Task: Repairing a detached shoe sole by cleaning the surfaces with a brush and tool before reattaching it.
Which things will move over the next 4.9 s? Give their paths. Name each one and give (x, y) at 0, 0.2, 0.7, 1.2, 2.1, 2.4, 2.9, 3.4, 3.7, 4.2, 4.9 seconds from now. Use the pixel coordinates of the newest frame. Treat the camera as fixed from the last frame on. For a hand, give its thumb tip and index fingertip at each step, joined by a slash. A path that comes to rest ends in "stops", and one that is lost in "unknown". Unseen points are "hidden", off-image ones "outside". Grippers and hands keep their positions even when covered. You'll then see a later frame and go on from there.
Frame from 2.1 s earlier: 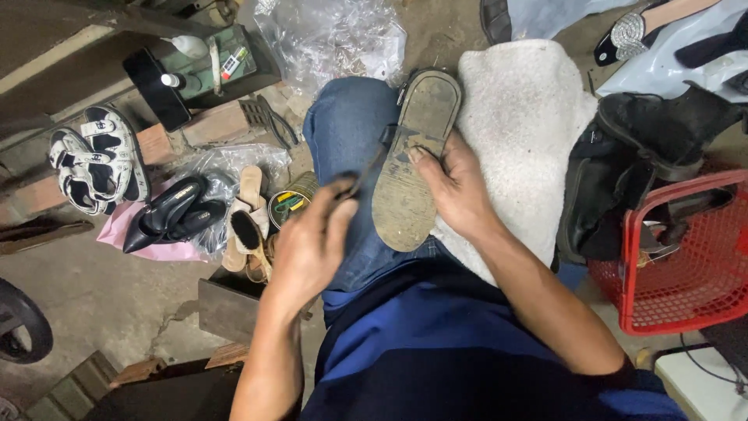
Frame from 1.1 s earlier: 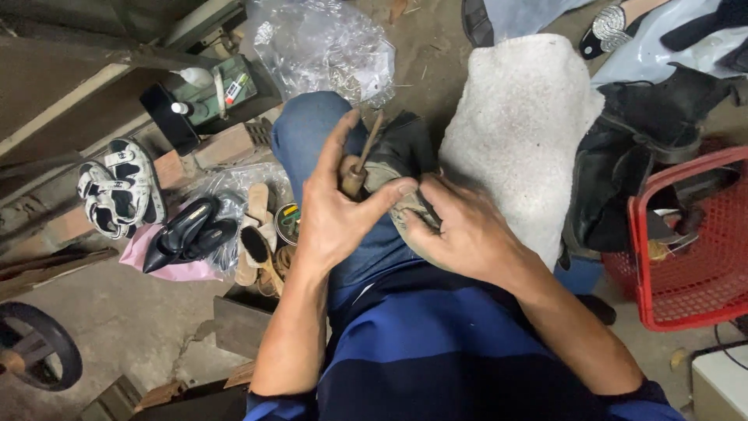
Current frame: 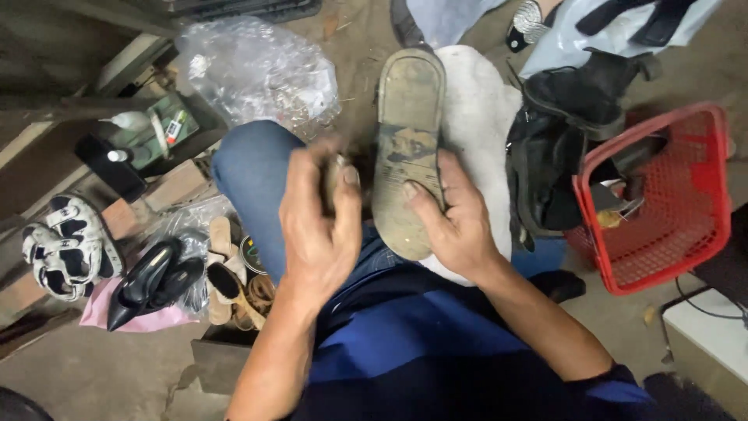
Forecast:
black sandal with grooved tan sole: (409, 152) (402, 145) (416, 140) (411, 136) (415, 134) (416, 124) (413, 119) (398, 152) (358, 204) (341, 201) (344, 214)
wooden-handled metal carving tool: (334, 170) (393, 179) (431, 187) (413, 176) (421, 174) (423, 164) (428, 138) (321, 174) (270, 178) (237, 189) (261, 197)
left hand: (345, 172)/(343, 140) (391, 209)/(392, 178) (419, 225)/(430, 193) (400, 217)/(413, 188) (406, 219)/(422, 189) (410, 206)/(426, 176) (415, 184)/(431, 151) (324, 198)/(315, 170) (322, 177)/(293, 141) (276, 180)/(263, 154) (303, 189)/(278, 158)
right hand: (410, 182)/(408, 154) (404, 183)/(400, 156) (418, 189)/(419, 156) (411, 188)/(410, 144) (420, 186)/(415, 137) (426, 185)/(425, 133) (433, 189)/(436, 140) (416, 196)/(412, 140) (397, 228)/(376, 181) (372, 218)/(365, 178) (390, 170)/(382, 165)

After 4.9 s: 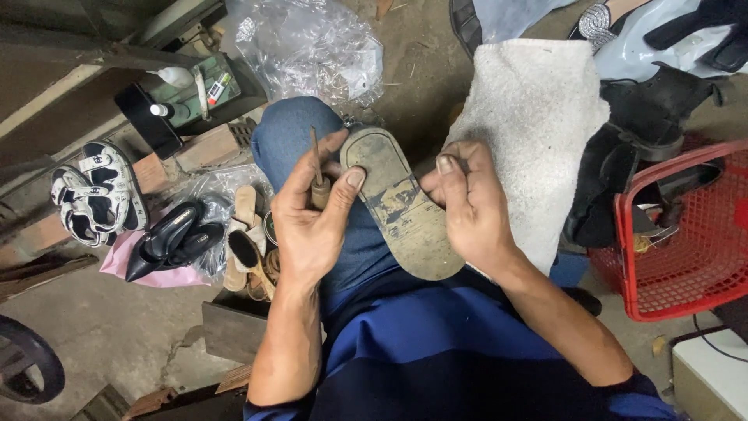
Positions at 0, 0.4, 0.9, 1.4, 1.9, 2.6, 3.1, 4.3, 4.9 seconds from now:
black sandal with grooved tan sole: (399, 202) (360, 185) (378, 194) (403, 193) (404, 193) (413, 178) (416, 160) (400, 107) (403, 110)
wooden-handled metal carving tool: (318, 173) (242, 163) (249, 139) (336, 212) (331, 196) (346, 216) (350, 225) (373, 187) (376, 196)
left hand: (360, 170)/(341, 136) (290, 155)/(272, 128) (305, 147)/(305, 133) (383, 208)/(371, 174) (380, 185)/(377, 169) (395, 198)/(392, 179) (401, 208)/(405, 186) (367, 222)/(375, 195) (366, 236)/(378, 211)
right hand: (450, 164)/(440, 157) (447, 164)/(423, 158) (430, 234)/(420, 219) (431, 203)/(411, 190) (425, 210)/(406, 189) (433, 196)/(419, 177) (472, 184)/(428, 230) (395, 175)/(391, 155) (396, 177)/(392, 154)

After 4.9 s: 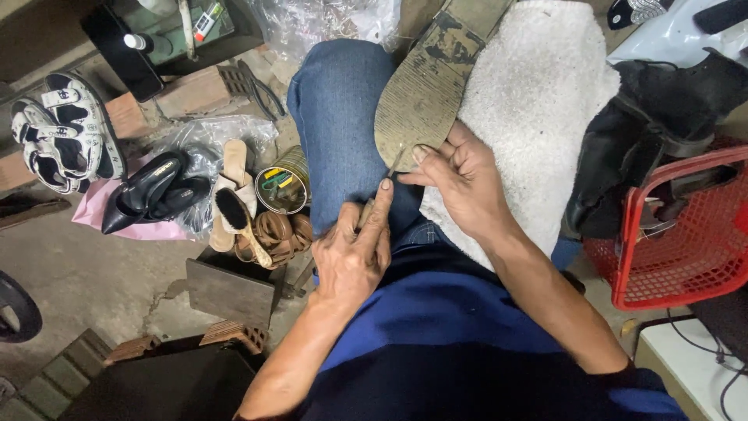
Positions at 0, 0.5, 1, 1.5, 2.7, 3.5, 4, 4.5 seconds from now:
wooden-handled metal carving tool: (392, 172) (394, 171) (405, 137) (392, 171) (390, 175) (392, 175) (406, 141) (401, 147)
left hand: (376, 216)/(392, 189) (381, 215)/(398, 184) (387, 183)/(404, 156) (379, 217)/(394, 187) (375, 221)/(392, 191) (375, 221)/(392, 190) (391, 188)/(406, 155) (389, 194)/(404, 162)
right hand: (416, 152)/(413, 124) (415, 151)/(411, 125) (414, 148)/(408, 128) (416, 149)/(411, 125) (412, 151)/(408, 122) (410, 156)/(404, 132) stops

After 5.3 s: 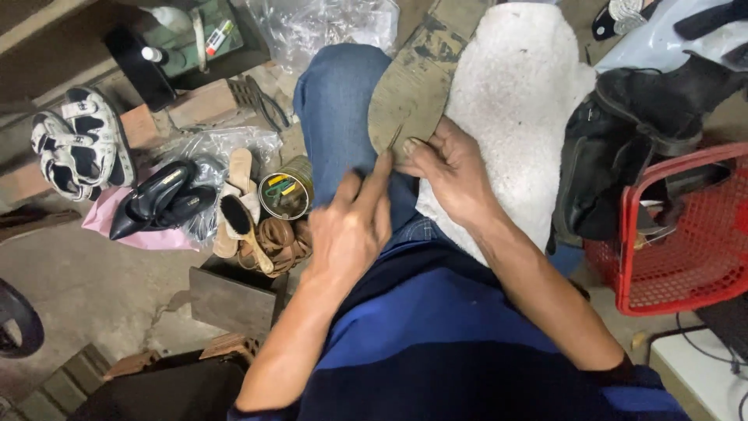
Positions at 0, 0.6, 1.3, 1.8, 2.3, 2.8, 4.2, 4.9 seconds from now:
black sandal with grooved tan sole: (418, 75) (430, 63) (420, 121) (398, 156) outside (425, 47) stops
black sandal with worn tan and grey sole: hidden hidden hidden hidden hidden hidden (566, 131) (727, 54)
wooden-handled metal carving tool: (392, 143) (336, 152) (372, 177) (342, 134) (242, 129) (221, 120) (202, 93) (269, 55)
left hand: (380, 185)/(394, 157) (330, 180)/(326, 137) (400, 168)/(408, 141) (382, 134)/(383, 131) (278, 121)/(285, 137) (266, 110)/(264, 114) (248, 102)/(252, 106) (279, 82)/(275, 82)
right hand: (405, 142)/(400, 124) (415, 142)/(410, 122) (455, 153)/(421, 137) (424, 143)/(427, 91) outside outside (535, 138)/(548, 130) (736, 85)/(744, 57)

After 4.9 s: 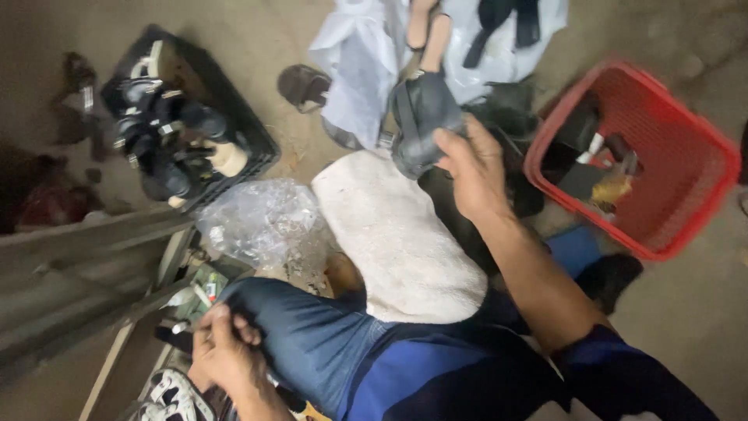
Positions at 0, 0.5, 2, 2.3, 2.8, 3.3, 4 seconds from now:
black sandal with worn tan and grey sole: (423, 123) (307, 261) (281, 295) (286, 275) (289, 274) (298, 311) (287, 290)
wooden-handled metal carving tool: (208, 302) (189, 349) (200, 381) (215, 368) (243, 367) (267, 352) (248, 315)
left hand: (223, 311)/(221, 312) (230, 337)/(185, 306) (240, 364)/(230, 344) (250, 354)/(241, 333) (264, 353)/(259, 328) (289, 337)/(286, 315) (283, 301)/(263, 285)
right hand: (440, 134)/(438, 113) (355, 206)/(318, 207) (327, 235)/(314, 199) (332, 243)/(322, 239) (306, 269)/(290, 253) (319, 349)/(288, 329) (319, 280)/(315, 271)

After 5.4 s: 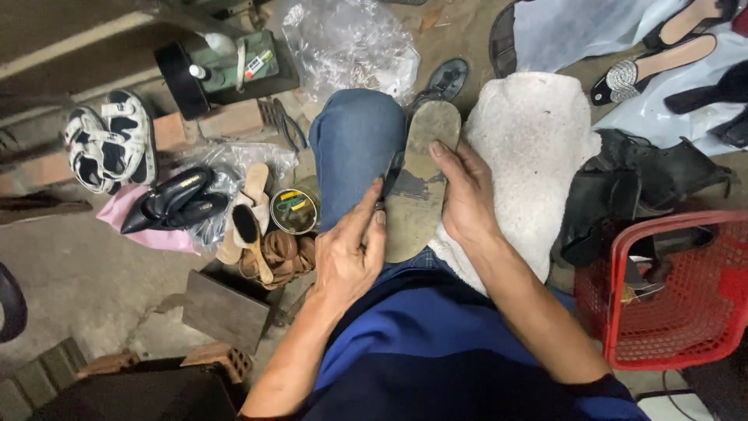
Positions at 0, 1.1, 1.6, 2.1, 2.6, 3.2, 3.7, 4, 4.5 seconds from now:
black sandal with worn tan and grey sole: (418, 181) (428, 162) (429, 160) (429, 158) (428, 153) (425, 154) (409, 192) (398, 201) (398, 193)
wooden-handled metal carving tool: (385, 178) (406, 158) (407, 157) (408, 153) (409, 135) (411, 121) (379, 152) (360, 161) (364, 150)
left hand: (378, 209)/(381, 176) (398, 203)/(405, 169) (400, 204)/(408, 170) (401, 196)/(410, 161) (402, 181)/(409, 147) (399, 157)/(412, 132) (366, 196)/(381, 164) (356, 203)/(361, 169) (361, 190)/(365, 159)
right hand: (433, 141)/(428, 137) (439, 128)/(433, 120) (442, 129)/(433, 124) (436, 128)/(431, 127) (433, 125)/(427, 128) (434, 119)/(422, 127) (405, 150)/(401, 157) (383, 163)/(400, 166) (380, 153)/(398, 158)

